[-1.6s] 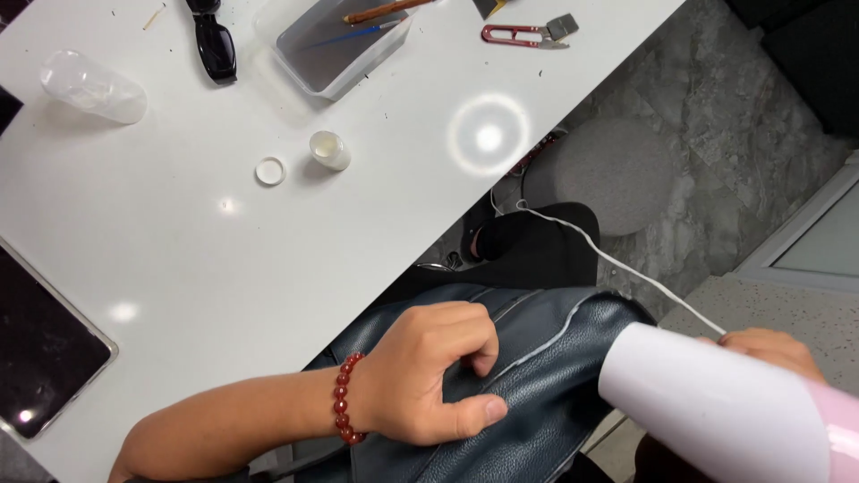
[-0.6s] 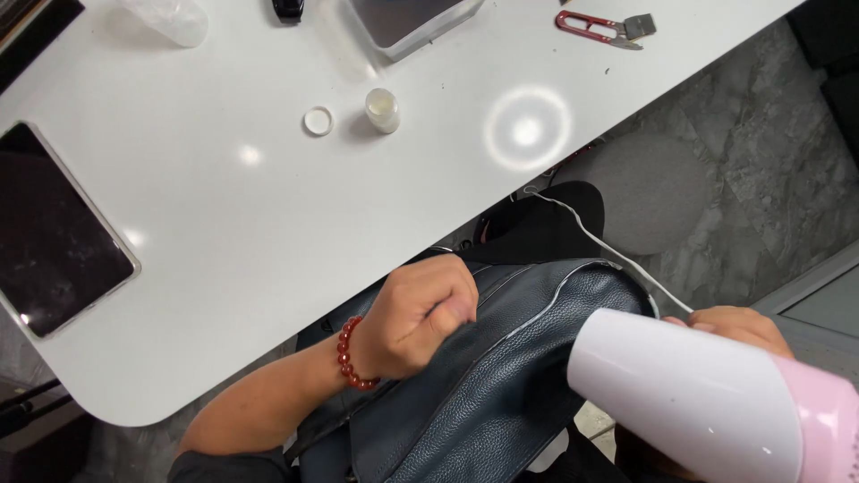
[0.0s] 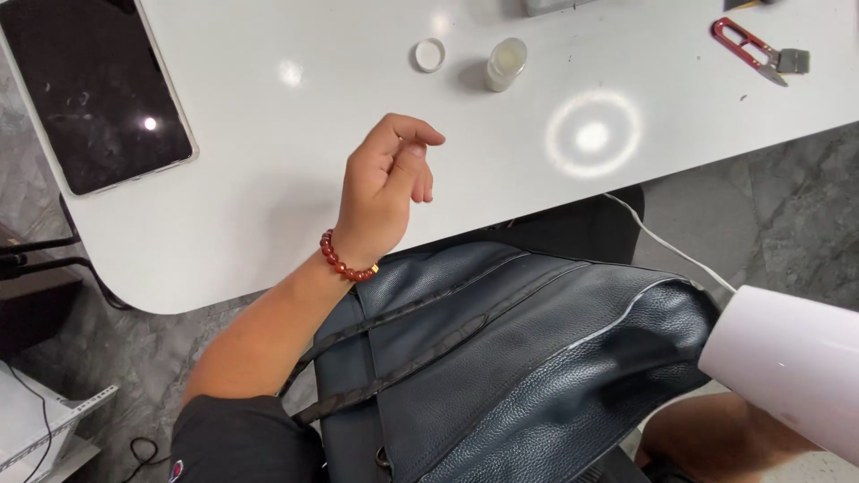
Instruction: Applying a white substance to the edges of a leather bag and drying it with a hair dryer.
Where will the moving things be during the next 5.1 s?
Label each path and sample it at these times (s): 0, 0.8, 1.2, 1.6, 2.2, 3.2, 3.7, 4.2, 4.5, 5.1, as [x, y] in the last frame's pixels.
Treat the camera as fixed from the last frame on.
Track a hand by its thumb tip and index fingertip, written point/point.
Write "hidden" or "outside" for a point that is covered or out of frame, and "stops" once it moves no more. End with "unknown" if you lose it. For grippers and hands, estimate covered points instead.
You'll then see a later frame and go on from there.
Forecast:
pink and white hair dryer: [799, 369] [804, 341] [752, 426] [809, 429] [740, 418] [779, 362] [776, 382] [783, 408] [786, 407] [751, 417]
black leather bag: [503, 365] [503, 365] [505, 350] [505, 339] [497, 337] [500, 343] [493, 344] stops
left hand: [426, 148]/[443, 148] [544, 235]/[564, 215] [497, 440]/[525, 390] [466, 394]/[504, 371] [456, 386]/[491, 369] [474, 417]/[471, 317] [467, 418]/[466, 322] [459, 409]/[456, 352] [454, 380]/[460, 372] [449, 389]/[451, 380]
right hand: [645, 274]/[656, 263] outside [741, 314]/[812, 289] [730, 320]/[809, 307] [690, 313]/[752, 293] [728, 300]/[792, 254] [724, 287]/[780, 267] [721, 320]/[786, 296] [727, 328]/[790, 300] [705, 336]/[766, 312]

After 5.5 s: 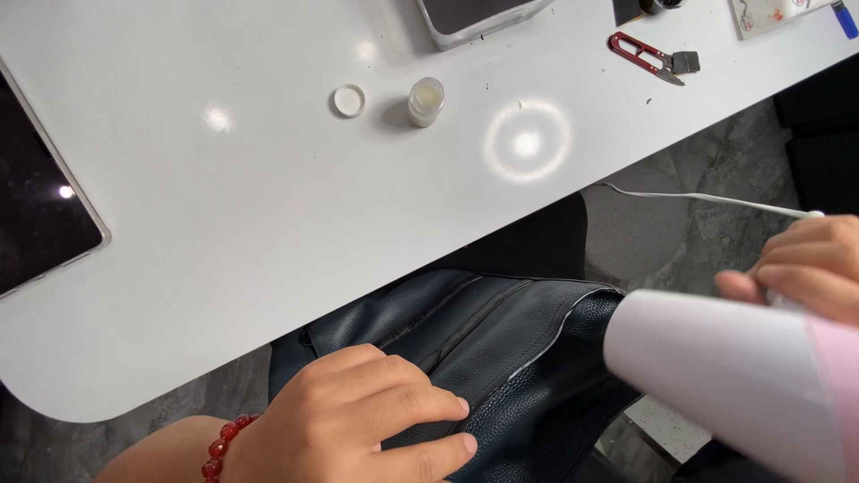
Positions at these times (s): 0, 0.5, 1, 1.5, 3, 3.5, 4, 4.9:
pink and white hair dryer: [752, 382] [736, 324] [659, 382] [703, 323] hidden [713, 337] [701, 339] [675, 341]
black leather bag: [476, 373] [489, 370] [478, 379] [497, 390] [509, 401] [499, 400] [497, 399] [488, 409]
left hand: [455, 463]/[466, 446] [464, 467]/[469, 458] [466, 481]/[465, 443] outside/[466, 451] outside/[458, 411] outside/[456, 411] [433, 461]/[453, 398] [431, 453]/[451, 401]
right hand: [699, 306]/[736, 293] [686, 259]/[715, 267] [606, 305]/[650, 283] [646, 311]/[676, 269] unknown

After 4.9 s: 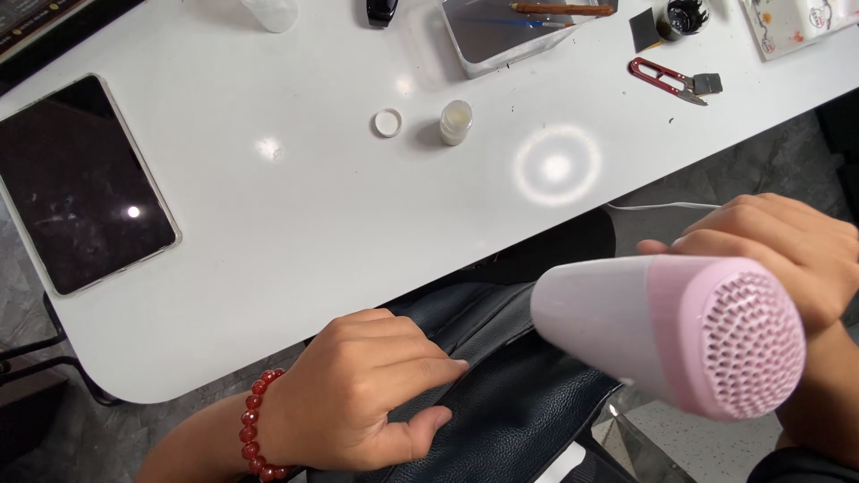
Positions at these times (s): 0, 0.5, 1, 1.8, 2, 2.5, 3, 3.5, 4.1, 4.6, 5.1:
pink and white hair dryer: [671, 329] [715, 368] [764, 413] [715, 414] [702, 396] [639, 350] [555, 338] [620, 269] [720, 232] [652, 259] [672, 247]
black leather bag: [490, 382] [505, 370] [509, 368] [500, 368] [493, 372] [465, 389] [428, 404] [450, 383] [467, 376] [458, 379] [467, 376]
left hand: [438, 420]/[457, 373] [438, 414]/[454, 368] [439, 423]/[459, 373] [457, 452]/[469, 419] [447, 480]/[458, 418] outside/[435, 401] [381, 458]/[411, 397] [373, 448]/[397, 400] [382, 451]/[351, 397] [380, 417]/[408, 344] [380, 425]/[414, 354]

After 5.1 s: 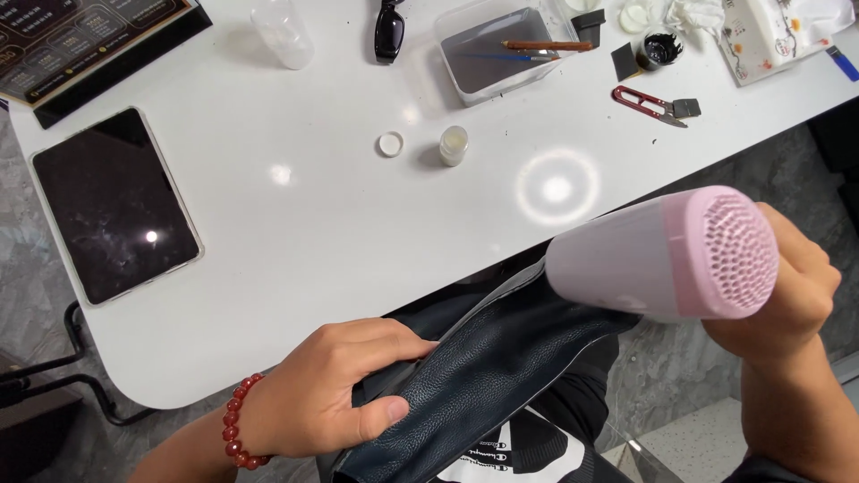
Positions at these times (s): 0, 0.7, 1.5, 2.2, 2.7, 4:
pink and white hair dryer: [664, 255] [697, 232] [654, 271] [610, 269] [628, 271] [667, 258]
black leather bag: [476, 369] [497, 353] [480, 362] [469, 373] [475, 369] [482, 363]
right hand: [665, 251]/[691, 228] [687, 237]/[711, 212] [666, 257]/[694, 232] [614, 259]/[638, 218] [631, 273]/[652, 217] [658, 272]/[686, 211]

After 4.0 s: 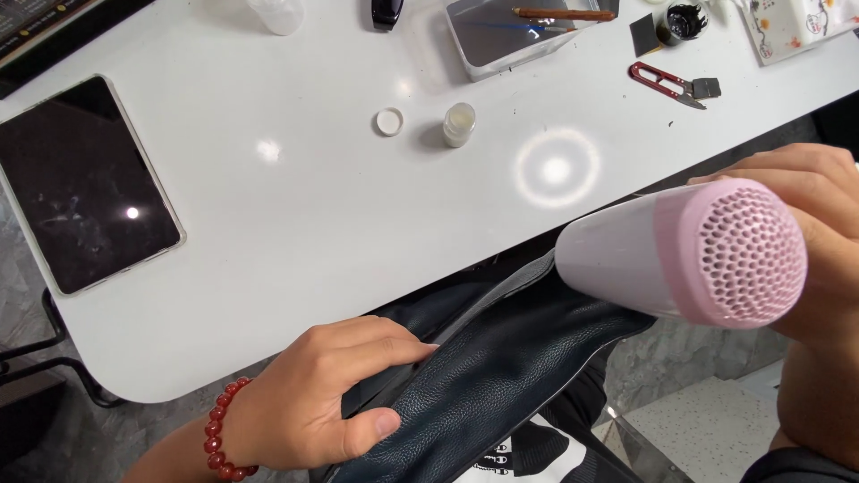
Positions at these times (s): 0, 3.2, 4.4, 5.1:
pink and white hair dryer: [685, 252] [699, 371] [666, 296] [576, 330]
black leather bag: [483, 369] [488, 354] [466, 384] [446, 391]
left hand: [387, 418]/[422, 351] [424, 423]/[443, 368] [387, 419]/[422, 353] [393, 410]/[425, 349]
right hand: [674, 267]/[708, 202] [716, 389]/[706, 325] [667, 312]/[689, 205] [602, 310]/[591, 234]

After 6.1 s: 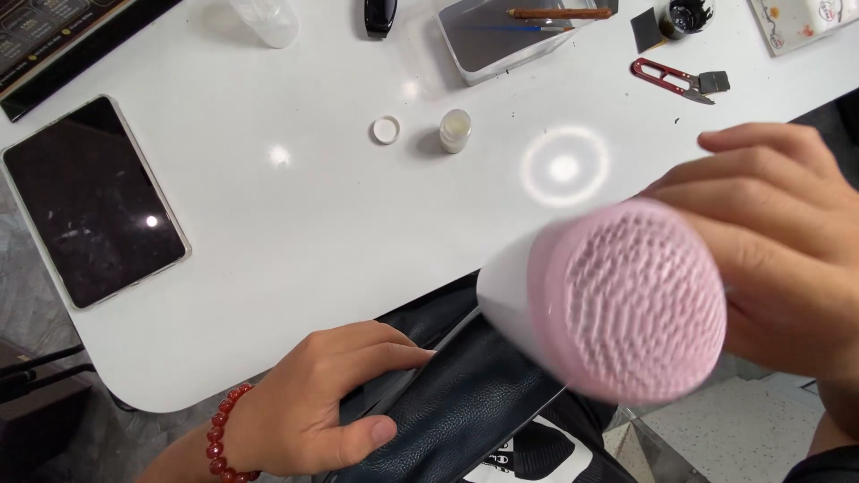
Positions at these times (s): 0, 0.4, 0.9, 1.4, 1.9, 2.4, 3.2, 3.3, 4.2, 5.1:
pink and white hair dryer: [607, 298] [617, 232] [627, 248] [567, 263] [627, 259] [653, 259] [688, 241] [692, 239] [682, 243] [574, 310]
black leather bag: [456, 382] [477, 373] [477, 379] [475, 381] [473, 379] [478, 378] [479, 369] [481, 369] [479, 367] [455, 392]
right hand: [621, 303]/[627, 230] [636, 273]/[643, 210] [648, 284]/[662, 209] [609, 280]/[608, 217] [650, 284]/[662, 218] [669, 282]/[685, 221] [692, 278]/[714, 208] [692, 279]/[717, 210] [691, 274]/[713, 212] [596, 295]/[606, 244]

